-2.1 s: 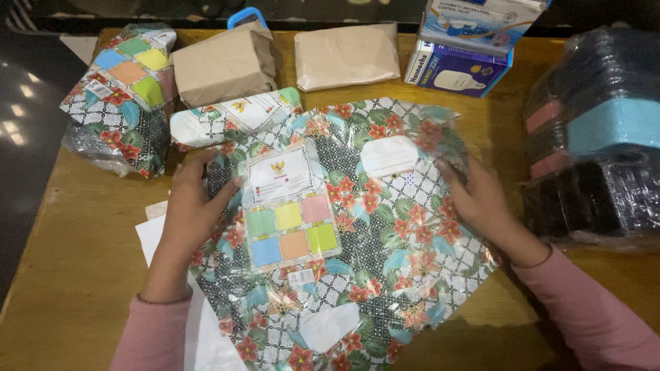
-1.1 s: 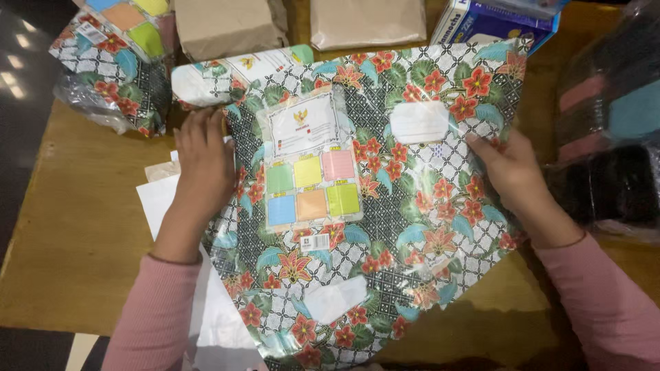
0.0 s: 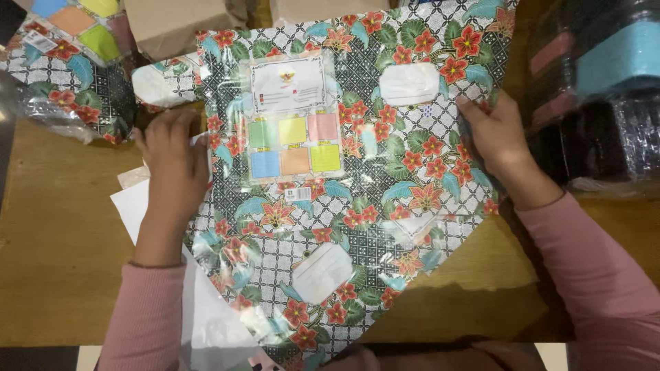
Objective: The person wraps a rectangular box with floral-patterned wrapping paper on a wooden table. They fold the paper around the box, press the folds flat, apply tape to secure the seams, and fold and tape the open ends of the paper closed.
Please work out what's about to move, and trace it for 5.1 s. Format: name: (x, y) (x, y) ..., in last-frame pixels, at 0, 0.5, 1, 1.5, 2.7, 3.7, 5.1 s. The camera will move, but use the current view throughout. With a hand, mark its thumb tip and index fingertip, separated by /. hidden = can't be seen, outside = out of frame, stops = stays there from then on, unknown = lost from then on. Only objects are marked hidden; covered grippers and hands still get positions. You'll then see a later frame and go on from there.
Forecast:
floral wrapping paper sheet with white back: (349, 122) (347, 112) (344, 116) (338, 126) (309, 86) (385, 143) (338, 180)
floral wrapping paper sheet: (325, 270) (326, 271) (319, 272) (318, 272) (196, 239) stops
left hand: (206, 139)/(194, 113) (218, 143)/(195, 111) (179, 139)/(164, 129) (178, 129)/(179, 129) (154, 124)/(141, 118) (192, 152)/(177, 147) (226, 174)/(199, 132)
right hand: (460, 101)/(460, 91) (462, 97)/(468, 80) (456, 127)/(458, 109) (444, 127)/(442, 105) (433, 140)/(436, 158) (515, 62)/(496, 63) (398, 221)/(385, 152)

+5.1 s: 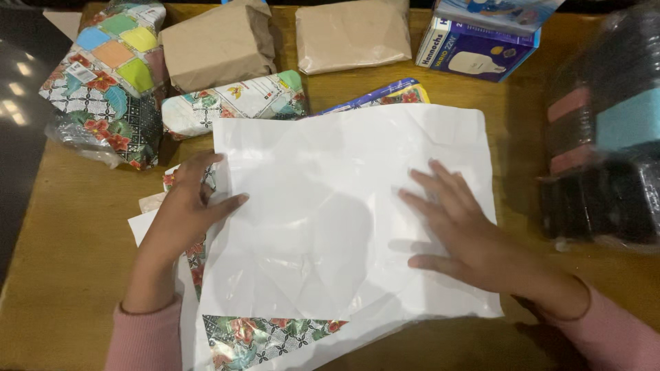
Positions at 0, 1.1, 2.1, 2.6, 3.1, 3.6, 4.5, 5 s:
floral wrapping paper sheet with white back: (353, 216) (365, 234) (366, 247) stops
left hand: (242, 202)/(220, 160) (249, 210)/(230, 161) (249, 211)/(239, 164) (246, 212)/(238, 164) (247, 211)/(238, 162) (248, 209)/(241, 162) (219, 173)/(220, 154) (225, 174)/(225, 156)
right hand: (412, 263)/(402, 194) (416, 181)/(416, 138) (418, 142)/(421, 123) (408, 157)/(414, 138) (406, 156)/(407, 147) (415, 159)/(410, 149) (408, 161)/(398, 138) (408, 160)/(402, 139)

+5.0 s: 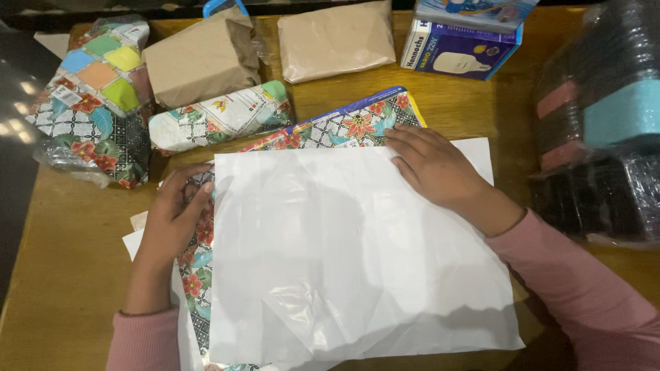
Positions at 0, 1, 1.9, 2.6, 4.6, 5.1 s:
light blue and white water valve box: (474, 12) (474, 12) (484, 1) outside outside outside
left hand: (211, 188)/(210, 170) (229, 198)/(221, 165) outside outside (462, 44)/outside (459, 40)/outside

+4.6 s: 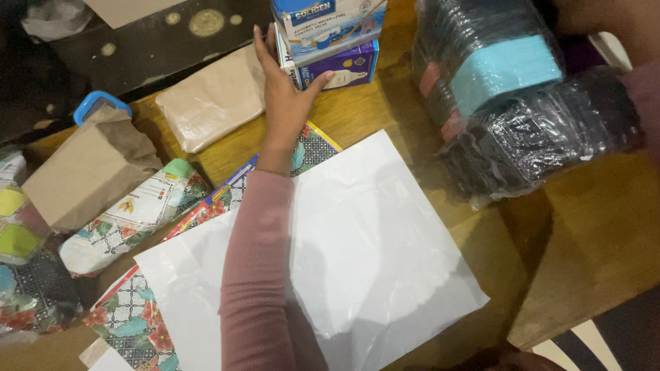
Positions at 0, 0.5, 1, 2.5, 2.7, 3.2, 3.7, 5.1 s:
green box with white flower print: hidden hidden (472, 116) (368, 207) (366, 204) (367, 200) (363, 204) (347, 224)
left hand: (333, 75)/(253, 28) (328, 72)/(245, 29) (294, 122)/(275, 92) (334, 260)/(334, 166) (336, 256)/(335, 171) (336, 254)/(339, 172) (335, 252)/(336, 164) (303, 257)/(334, 189)

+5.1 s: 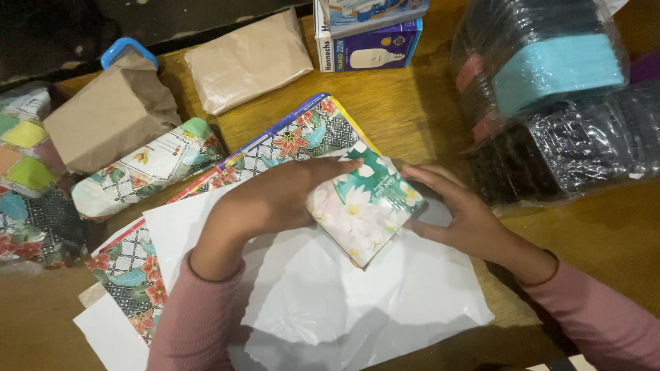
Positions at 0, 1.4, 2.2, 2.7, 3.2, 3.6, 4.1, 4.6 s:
floral wrapping paper sheet with white back: (315, 270) (311, 298) (310, 283) (311, 286) (307, 289) stops
green box with white flower print: (365, 203) (370, 233) (374, 225) (377, 239) (365, 253) (361, 252) stops
left hand: (319, 224)/(360, 160) (376, 275)/(367, 172) (386, 277)/(317, 192) (394, 293)/(373, 190) (385, 241)/(368, 196) (384, 241)/(370, 192) (383, 244)/(377, 191) (381, 244)/(374, 198)
right hand: (409, 233)/(404, 167) (405, 249)/(385, 208) (416, 205)/(402, 187) (405, 221)/(384, 205) (407, 217)/(385, 199) (399, 219)/(383, 205) (402, 220)/(381, 207) (393, 204)/(382, 199)

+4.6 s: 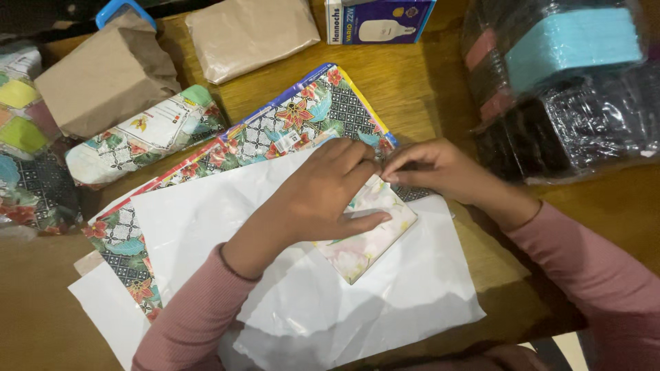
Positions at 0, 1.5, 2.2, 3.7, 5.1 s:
left hand: (386, 220)/(381, 173) (389, 222)/(386, 181) (390, 223)/(385, 183) (391, 219)/(390, 180) (400, 208)/(396, 171)
right hand: (397, 183)/(385, 177) (393, 194)/(401, 177) (414, 199)/(388, 197) (403, 335)/(371, 298) (404, 341)/(368, 304)

